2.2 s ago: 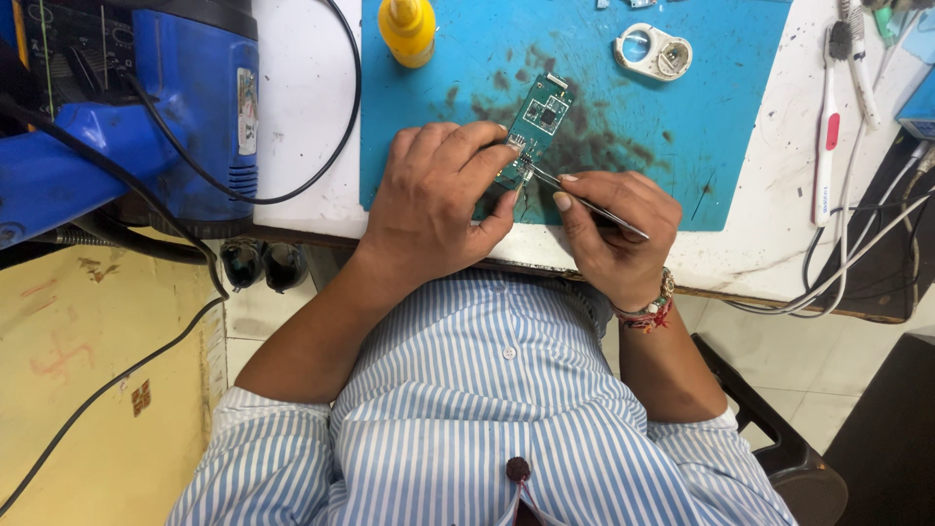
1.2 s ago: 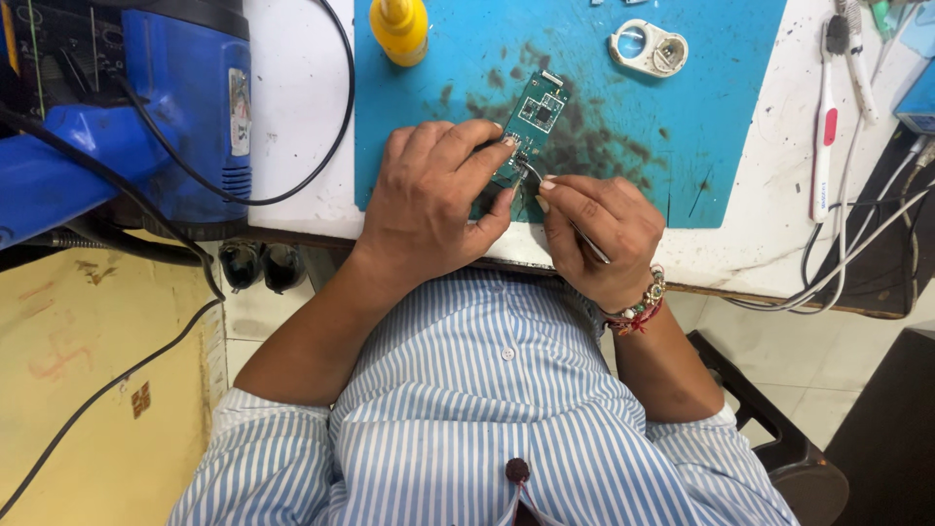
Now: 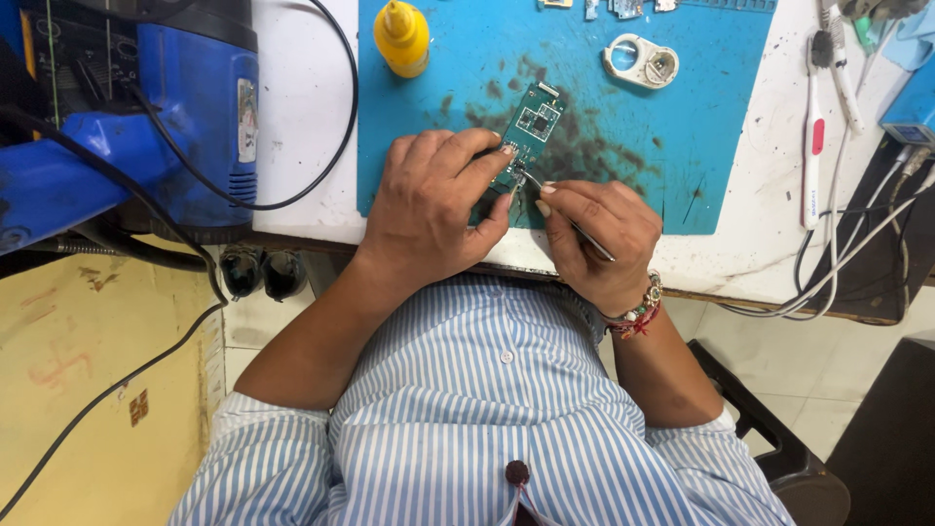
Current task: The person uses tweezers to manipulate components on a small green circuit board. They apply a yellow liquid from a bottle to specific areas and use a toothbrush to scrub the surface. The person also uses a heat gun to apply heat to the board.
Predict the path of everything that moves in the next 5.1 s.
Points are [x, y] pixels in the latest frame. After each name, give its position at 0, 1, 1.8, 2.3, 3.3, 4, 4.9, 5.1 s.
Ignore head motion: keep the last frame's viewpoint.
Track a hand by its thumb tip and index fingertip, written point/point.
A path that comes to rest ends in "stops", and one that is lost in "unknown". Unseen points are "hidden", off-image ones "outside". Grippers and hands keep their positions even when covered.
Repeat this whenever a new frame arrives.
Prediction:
metal tweezers: [570, 221] [569, 219] [589, 213] [589, 211] [580, 212] [575, 209] [589, 206] [585, 204]
left hand: [503, 198]/[505, 150] [504, 197]/[506, 149] [495, 177]/[505, 154] [486, 165]/[497, 136] [488, 164]/[497, 132] [505, 201]/[508, 163] [505, 204]/[508, 150] [507, 203]/[509, 151]
right hand: [544, 203]/[547, 192] [543, 205]/[546, 193] [560, 206]/[568, 192] [560, 203]/[572, 191] [551, 204]/[561, 192] [550, 199]/[557, 189] [561, 196]/[570, 188] [559, 194]/[568, 187]

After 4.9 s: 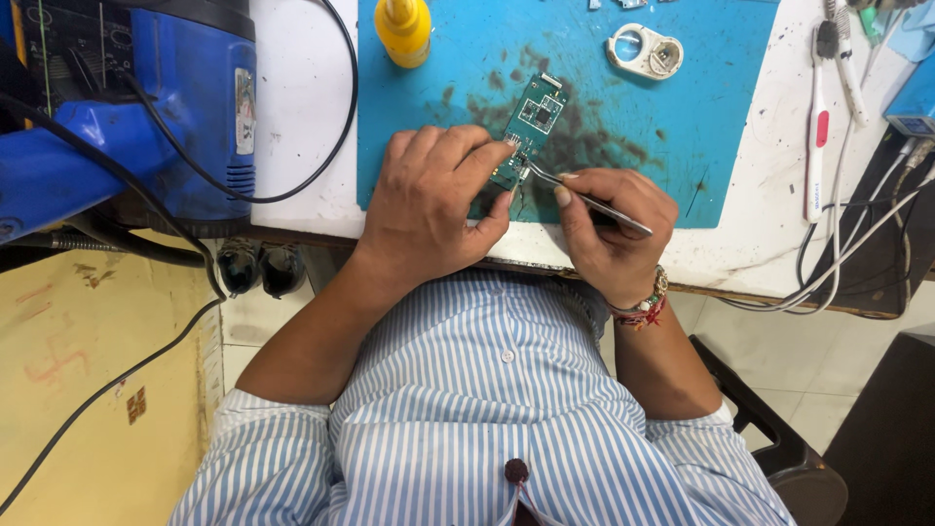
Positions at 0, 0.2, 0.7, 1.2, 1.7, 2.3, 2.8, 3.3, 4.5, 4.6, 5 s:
left hand: [504, 199]/[506, 144] [505, 198]/[507, 144] [507, 196]/[505, 147] [507, 195]/[506, 148] [505, 195]/[506, 148] [506, 183]/[498, 169] stops

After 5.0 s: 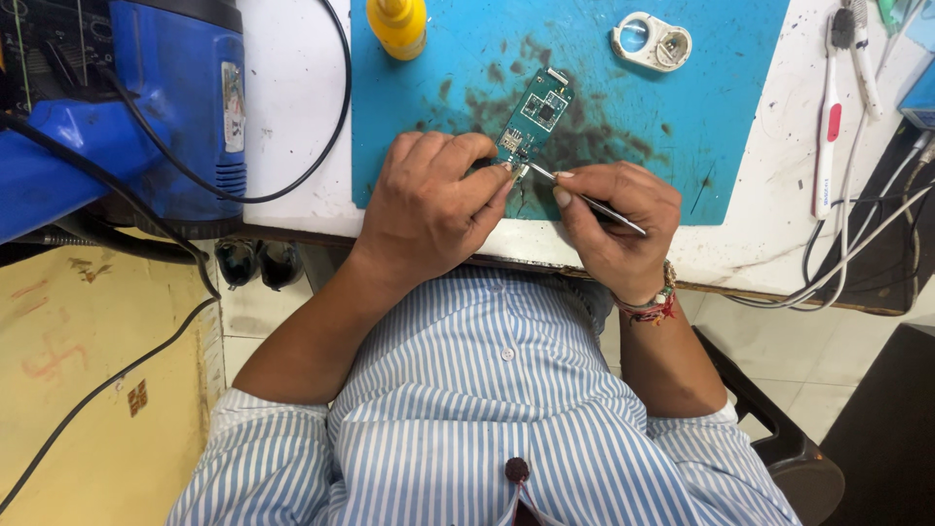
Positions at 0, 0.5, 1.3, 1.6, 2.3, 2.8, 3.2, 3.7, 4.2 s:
metal tweezers: [584, 197] [584, 200] [581, 203] [569, 197] [569, 199] [598, 195] [576, 210] [593, 199] [587, 174]
right hand: [560, 193]/[566, 180] [559, 195]/[561, 180] [559, 198]/[559, 183] [545, 198]/[546, 179] [542, 200]/[544, 183] [570, 190]/[581, 171] [550, 209]/[559, 187] [572, 195]/[578, 179] [562, 164]/[568, 153]

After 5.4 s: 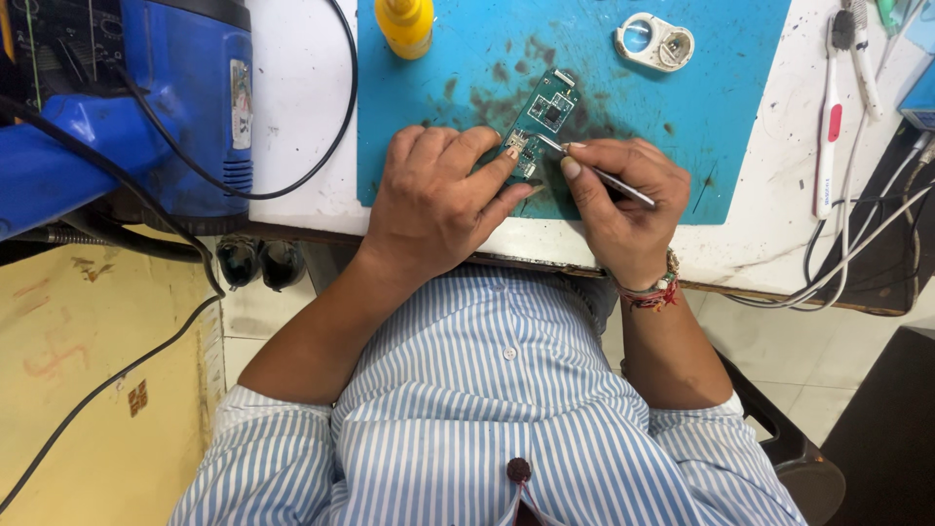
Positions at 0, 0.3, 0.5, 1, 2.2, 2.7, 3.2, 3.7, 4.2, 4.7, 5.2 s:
metal tweezers: [596, 169] [593, 171] [593, 168] [659, 156] [619, 179] [598, 186] [589, 192] [609, 193] [606, 196] [598, 191] [592, 189]
small green circuit board: [536, 126] [536, 127] [535, 127] [539, 128] [514, 141] stops
yellow squeeze bottle: [405, 23] [405, 23] [405, 23] [405, 23] [405, 23] [405, 23] [405, 23] [405, 23] [398, 5] [487, 112] [482, 109]
left hand: [524, 192]/[507, 153] [524, 192]/[508, 157] [524, 192]/[507, 155] [499, 162]/[542, 126] [517, 173]/[513, 120] [516, 168]/[512, 119] [517, 168]/[511, 121] [516, 170]/[511, 121] [436, 26]/outside [442, 113]/[472, 76] [451, 104]/[475, 77]
right hand: [571, 162]/[576, 151] [567, 161]/[573, 148] [568, 160]/[573, 145] [644, 149]/[653, 131] [600, 175]/[606, 157] [577, 174]/[585, 163] [567, 179]/[577, 173] [588, 178]/[595, 169] [582, 180]/[592, 172] [574, 178]/[585, 173] [569, 177]/[579, 171]

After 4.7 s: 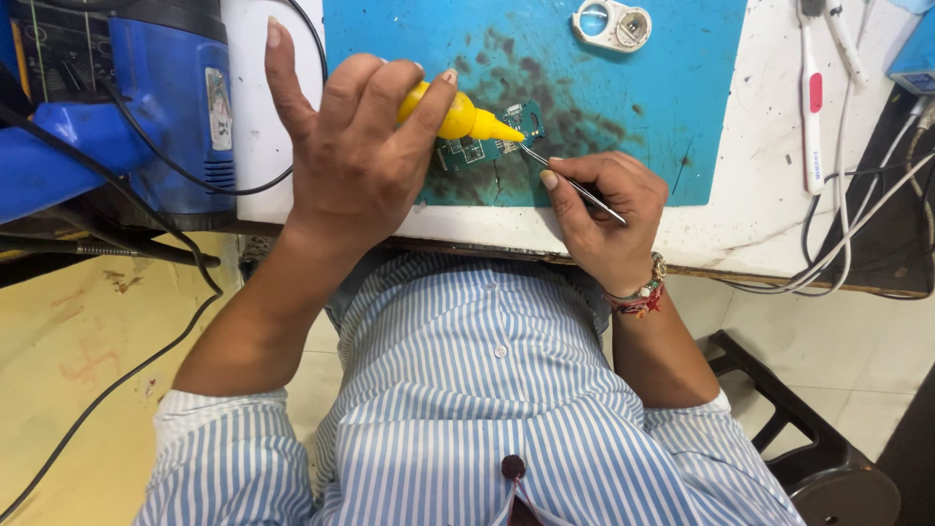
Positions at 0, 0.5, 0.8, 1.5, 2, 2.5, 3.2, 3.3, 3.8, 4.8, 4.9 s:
yellow squeeze bottle: [450, 114] [449, 112] [451, 113] [310, 37] [323, 45] stops
left hand: [414, 119]/[437, 83] [422, 111]/[442, 84] [426, 111]/[444, 86] [359, 58]/[294, 4] [413, 152]/[336, 113] [494, 168]/[474, 86] stops

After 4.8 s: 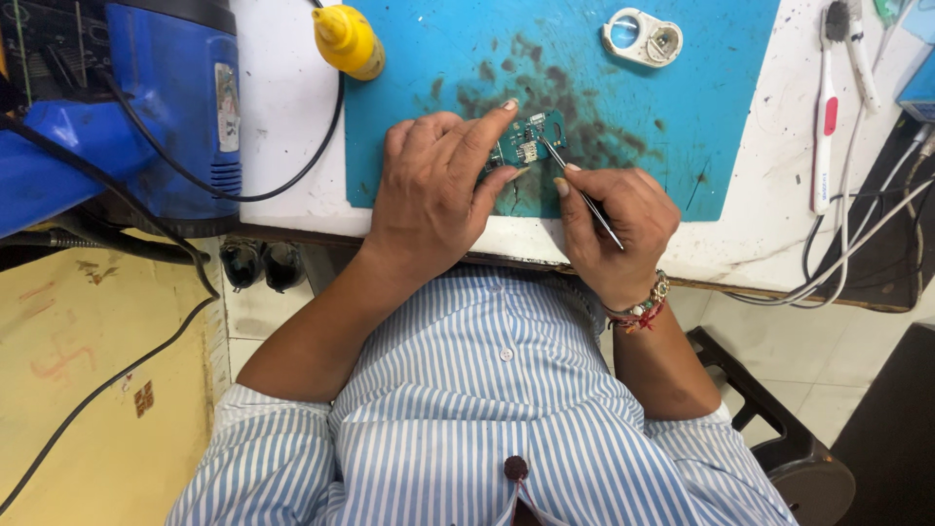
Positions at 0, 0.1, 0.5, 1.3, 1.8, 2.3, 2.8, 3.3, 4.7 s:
metal tweezers: [583, 194] [580, 197] [570, 201] [571, 200] [586, 214] [592, 217] [636, 173] [600, 192] [584, 171]
left hand: [512, 175]/[509, 101] [513, 174]/[508, 100] [514, 172]/[508, 100] [512, 173]/[506, 102] [509, 178]/[522, 145] [506, 187]/[525, 172] [518, 165]/[528, 148] [523, 169]/[517, 155] [526, 165]/[519, 121]
right hand: [563, 181]/[574, 176] [560, 182]/[570, 174] [553, 188]/[558, 175] [553, 189]/[557, 176] [560, 204]/[569, 194] [563, 210]/[572, 201] [617, 169]/[636, 146] [576, 188]/[580, 170] [564, 152]/[572, 149]

